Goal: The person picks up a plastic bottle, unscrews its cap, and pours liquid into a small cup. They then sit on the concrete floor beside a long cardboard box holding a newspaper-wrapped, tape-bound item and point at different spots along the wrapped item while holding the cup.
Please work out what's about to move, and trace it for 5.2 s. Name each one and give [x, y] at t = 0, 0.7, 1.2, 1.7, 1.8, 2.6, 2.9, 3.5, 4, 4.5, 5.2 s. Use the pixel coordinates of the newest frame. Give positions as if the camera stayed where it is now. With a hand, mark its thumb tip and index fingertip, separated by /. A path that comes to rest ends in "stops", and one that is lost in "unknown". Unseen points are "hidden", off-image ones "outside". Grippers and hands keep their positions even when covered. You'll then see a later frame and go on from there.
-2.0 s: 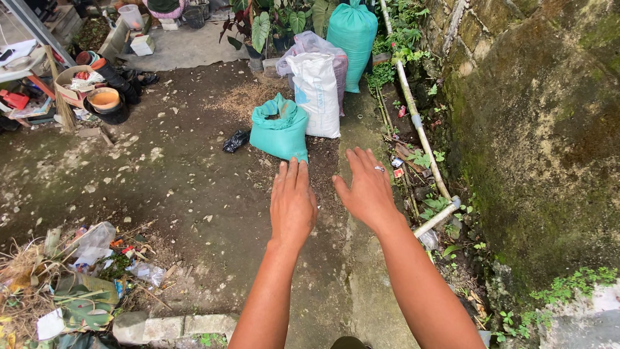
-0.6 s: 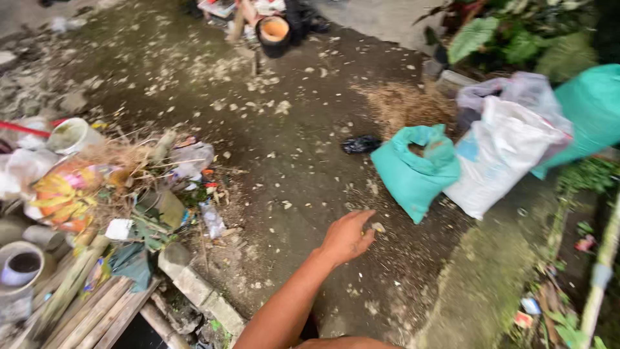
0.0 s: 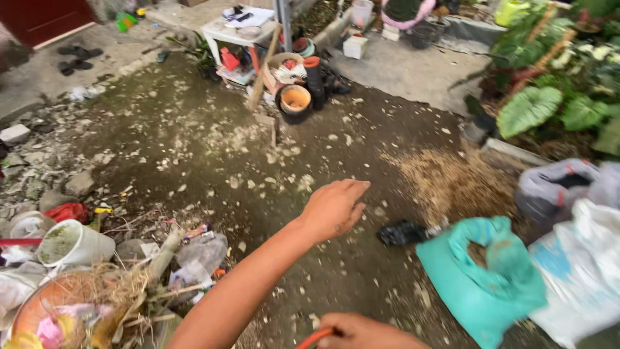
orange and dark handled scissors: [315, 338] [304, 120] [280, 113] [223, 54] [212, 48] [170, 16] [160, 4] [174, 5] outside outside outside
small white cup with yellow-green label: hidden [259, 148] [231, 108] [197, 55] [193, 49] [154, 10] outside outside outside outside outside
left hand: [359, 210]/[364, 187] [256, 136]/[254, 136] [225, 101]/[229, 102] [190, 51]/[191, 53] [187, 45]/[186, 46] [154, 8]/[157, 9] outside outside outside outside outside
right hand: [328, 321]/[329, 327] [310, 124]/[306, 124] [274, 112]/[271, 113] [217, 54]/[217, 57] [207, 50]/[207, 54] [164, 20]/[164, 20] [154, 7]/[155, 9] [172, 5]/[170, 7] outside/[200, 1] outside outside

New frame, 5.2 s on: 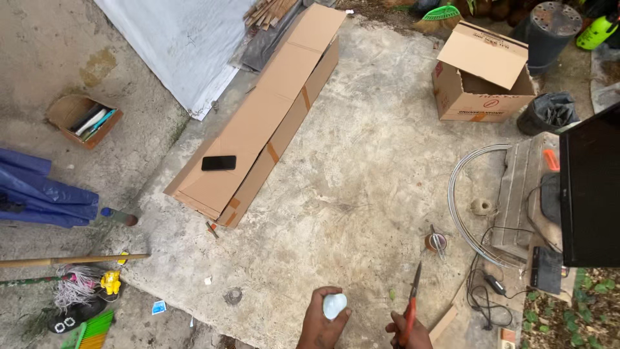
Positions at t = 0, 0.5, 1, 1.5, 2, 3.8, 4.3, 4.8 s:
orange and dark handled scissors: [412, 304] [342, 253] [292, 230] [279, 229] [275, 211] hidden hidden [400, 340]
small white cup with yellow-green label: [334, 306] [315, 233] [263, 238] [269, 243] [254, 217] hidden hidden [387, 307]
black smartphone: [219, 163] [219, 163] [219, 163] [209, 164] [238, 168] outside outside hidden
left hand: [349, 310]/[338, 291] [324, 223]/[315, 221] [265, 223]/[262, 229] [266, 229]/[262, 238] [262, 210]/[254, 215] unknown
right hand: [391, 308]/[399, 313] [348, 254]/[352, 251] [294, 188]/[296, 188] [216, 173]/[213, 153] [248, 177]/[239, 157] outside outside outside

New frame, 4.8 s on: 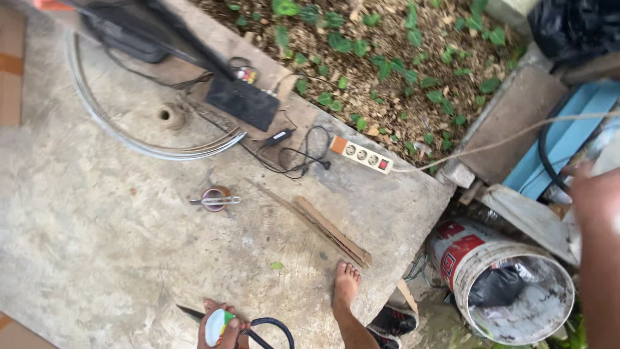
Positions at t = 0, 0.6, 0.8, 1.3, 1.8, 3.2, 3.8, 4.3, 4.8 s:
orange and dark handled scissors: [250, 333] outside outside outside outside hidden hidden hidden hidden
small white cup with yellow-green label: [219, 327] [187, 343] [125, 345] outside [36, 266] [6, 242] stops
left hand: [232, 309]/[226, 303] [195, 328]/[182, 324] [113, 328]/[110, 321] outside [25, 267]/[23, 270] outside outside outside outside
right hand: [557, 164]/[615, 157] outside/[188, 333] [127, 347]/[142, 327] [46, 250]/[66, 229] [71, 173]/[81, 161] outside outside outside outside

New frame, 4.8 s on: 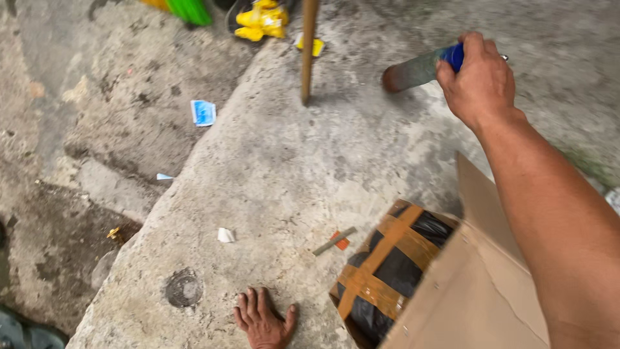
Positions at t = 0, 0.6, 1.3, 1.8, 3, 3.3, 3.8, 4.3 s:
clear plastic bottle with brown base: [418, 71] outside outside outside outside outside outside outside
blue bottle cap: [455, 57] outside outside outside outside stops
left hand: [292, 304]/[259, 289] [290, 283]/[249, 266] outside outside outside outside outside outside
right hand: [440, 62]/[465, 39] outside outside outside outside outside outside outside

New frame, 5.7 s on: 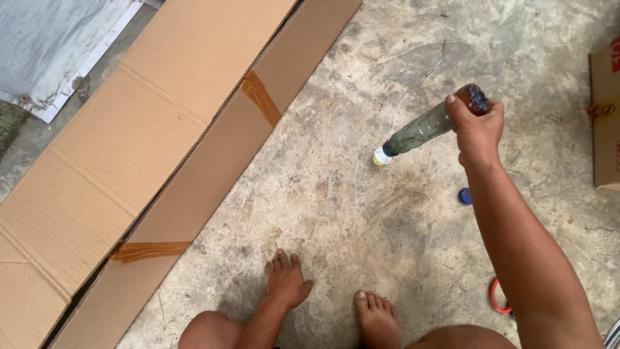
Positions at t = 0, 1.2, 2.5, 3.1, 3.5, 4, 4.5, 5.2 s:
clear plastic bottle with brown base: [433, 122] [421, 126] [416, 131] stops
left hand: [310, 283]/[291, 255] [326, 255]/[310, 240] [343, 236]/[317, 217] [342, 241]/[319, 218] [339, 241]/[318, 217] stops
right hand: [451, 98]/[478, 97] [433, 106]/[458, 100] [418, 116]/[444, 107] stops

